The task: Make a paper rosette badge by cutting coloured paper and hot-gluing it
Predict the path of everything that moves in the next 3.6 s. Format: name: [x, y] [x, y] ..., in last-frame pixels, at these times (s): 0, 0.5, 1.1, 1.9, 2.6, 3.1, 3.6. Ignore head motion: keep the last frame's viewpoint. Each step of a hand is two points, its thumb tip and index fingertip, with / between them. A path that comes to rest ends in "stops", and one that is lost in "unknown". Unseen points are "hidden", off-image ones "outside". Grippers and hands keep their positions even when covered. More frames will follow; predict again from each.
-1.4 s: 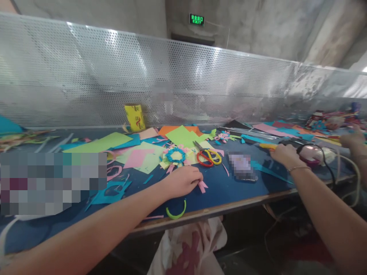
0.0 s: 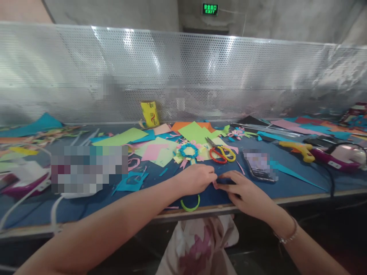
small pink paper bow: [215, 184] hidden hidden [202, 149] [197, 148] stops
left hand: [211, 181]/[212, 184] [209, 182]/[211, 184] [208, 183]/[211, 184] [203, 154]/[201, 150] [198, 151]/[196, 150] stops
right hand: [231, 191]/[214, 188] [231, 192]/[214, 187] [230, 191]/[215, 188] [203, 152]/[200, 143] [195, 145]/[197, 145] stops

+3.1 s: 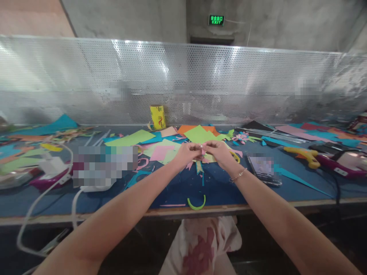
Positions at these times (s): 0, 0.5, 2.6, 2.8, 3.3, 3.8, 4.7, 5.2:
yellow hot glue gun: [304, 154] [304, 154] [302, 143] [262, 160] [244, 167] [244, 166] [291, 150] [297, 162]
small pink paper bow: [203, 150] [203, 151] [219, 181] [220, 182] [220, 182] [220, 181] [213, 164] [206, 151]
left hand: [205, 154]/[203, 153] [204, 154]/[203, 153] [215, 178]/[216, 180] [216, 180]/[215, 181] [216, 182]/[213, 182] [217, 183]/[213, 182] [211, 161]/[215, 164] [203, 150]/[206, 153]
right hand: [202, 147]/[203, 148] [203, 146]/[204, 148] [296, 149]/[299, 148] [269, 172]/[271, 164] [253, 179]/[254, 172] [253, 178]/[253, 172] [285, 155]/[288, 156] [209, 154]/[203, 149]

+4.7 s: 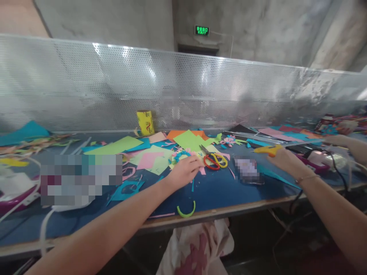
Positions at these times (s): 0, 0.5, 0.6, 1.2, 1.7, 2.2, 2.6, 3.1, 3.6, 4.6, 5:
yellow hot glue gun: [271, 151] [276, 162] stops
small pink paper bow: [202, 169] [195, 157] [194, 156] [196, 152] [200, 155] [199, 156] [199, 152] [206, 146] [202, 146] [201, 149] hidden
paper rosette with blue ring: [182, 157] [182, 157] [182, 157] [186, 160] [186, 162] [190, 162] [190, 161] [184, 148] [187, 149] stops
left hand: [200, 166]/[205, 169] [192, 155]/[195, 158] [190, 154]/[193, 156] [185, 151]/[186, 144] [182, 160]/[176, 150] [188, 162]/[184, 155] [189, 163]/[186, 151] [183, 151]/[177, 139] [185, 151]/[181, 140] stops
right hand: [267, 155]/[270, 156] [198, 159]/[192, 155] [197, 158]/[191, 154] [198, 153]/[194, 152] [206, 155]/[200, 153] [203, 154]/[203, 154] [203, 149]/[206, 147] [207, 146]/[210, 143] [202, 150]/[205, 147] [199, 154]/[201, 148] [197, 155]/[201, 147]

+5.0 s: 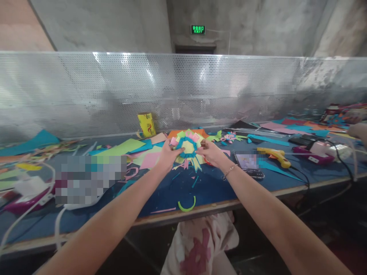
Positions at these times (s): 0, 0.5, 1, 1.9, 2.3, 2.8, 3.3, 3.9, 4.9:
paper rosette with blue ring: [188, 147] [186, 147] [185, 146] [183, 145] [186, 147] [188, 147] [190, 143] [190, 144] [179, 162]
left hand: [186, 148]/[178, 141] [185, 148]/[177, 140] [183, 147]/[174, 140] [181, 147]/[173, 138] [184, 148]/[178, 139] [185, 149]/[178, 138] [186, 149]/[184, 146] [186, 149]/[183, 147] [173, 160]/[172, 155]
right hand: [195, 153]/[199, 144] [198, 146]/[200, 142] [197, 145]/[198, 148] [210, 145]/[210, 148] [193, 153]/[196, 151] [192, 153]/[196, 148] [196, 148]/[201, 142] [195, 148]/[198, 143] unknown

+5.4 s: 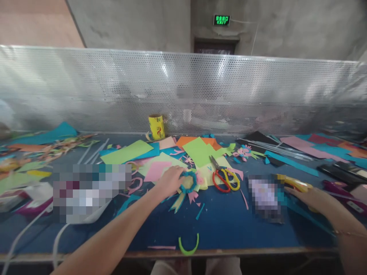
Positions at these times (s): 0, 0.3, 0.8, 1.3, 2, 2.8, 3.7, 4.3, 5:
yellow hot glue gun: hidden hidden [243, 175] [226, 171] [221, 171] [218, 172] [217, 172] [225, 169] [243, 170]
small pink paper bow: [200, 179] [209, 188] [223, 200] [223, 199] [222, 205] stops
paper rosette with blue ring: [188, 182] [195, 190] [208, 199] [207, 198] [207, 204] stops
left hand: [183, 178]/[187, 174] [191, 183]/[192, 180] [204, 191]/[206, 194] [203, 189]/[205, 193] [204, 190]/[204, 194] [204, 191]/[204, 194] [205, 192]/[206, 194] [202, 193]/[208, 197] [198, 196]/[212, 194]

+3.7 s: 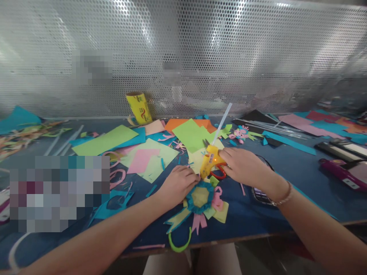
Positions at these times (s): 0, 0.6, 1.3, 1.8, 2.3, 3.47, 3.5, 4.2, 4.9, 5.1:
yellow hot glue gun: [211, 160] [221, 157] [242, 157] [244, 159] [244, 162] [235, 193] [235, 193] [234, 194] [235, 196] [235, 199]
small pink paper bow: [217, 199] [218, 199] [217, 198] [215, 193] [214, 192] [214, 185] stops
left hand: [198, 182]/[199, 183] [195, 183]/[201, 186] [189, 188]/[205, 185] [190, 183]/[203, 180] [194, 192]/[204, 189] [200, 205]/[200, 206] stops
right hand: [225, 164]/[222, 161] [232, 164]/[233, 158] [247, 168]/[255, 165] [249, 170]/[258, 169] [250, 176]/[257, 171] [239, 206]/[246, 198] [239, 207]/[246, 198] [240, 209]/[245, 200] [243, 214]/[246, 200] [245, 215]/[245, 206]

